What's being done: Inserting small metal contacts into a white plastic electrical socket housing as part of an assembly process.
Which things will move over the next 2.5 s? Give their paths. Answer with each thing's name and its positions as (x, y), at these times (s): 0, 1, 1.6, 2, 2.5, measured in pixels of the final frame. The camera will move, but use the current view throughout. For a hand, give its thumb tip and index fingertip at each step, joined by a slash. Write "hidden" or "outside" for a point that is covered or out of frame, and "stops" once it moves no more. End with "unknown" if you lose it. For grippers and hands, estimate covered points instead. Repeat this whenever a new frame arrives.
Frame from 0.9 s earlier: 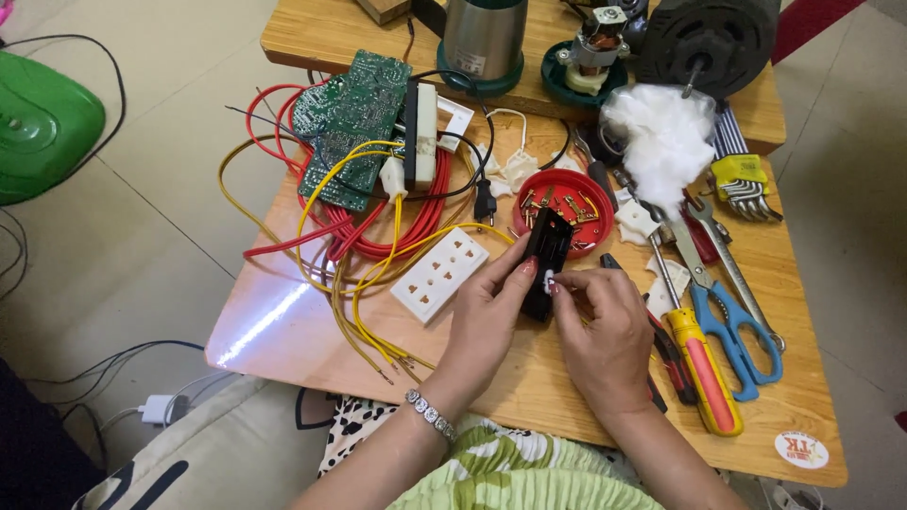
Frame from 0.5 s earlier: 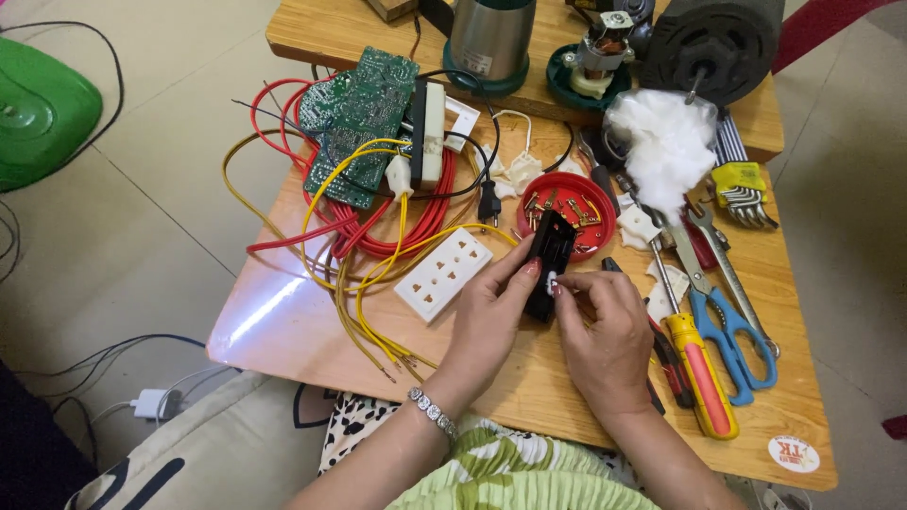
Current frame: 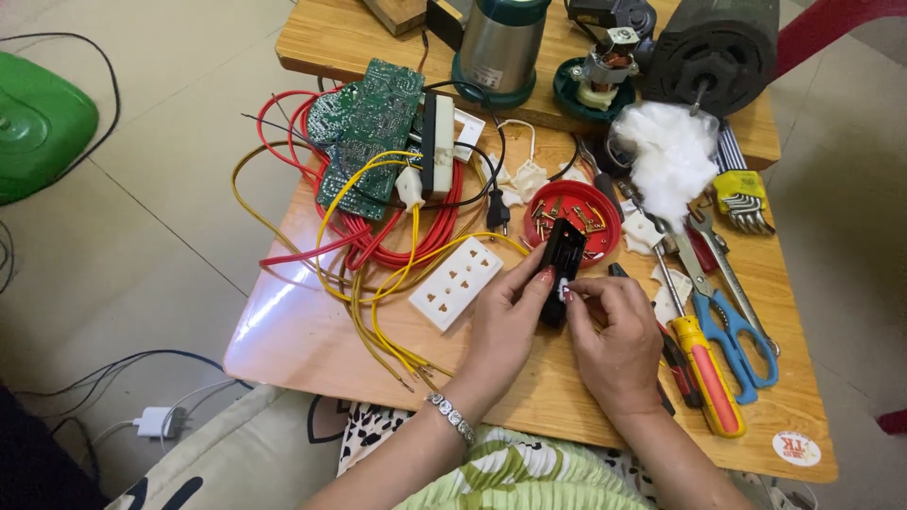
left hand: (549, 276)/(546, 245) (549, 282)/(549, 243) (557, 285)/(556, 246) (557, 283)/(563, 252) (557, 284)/(563, 252)

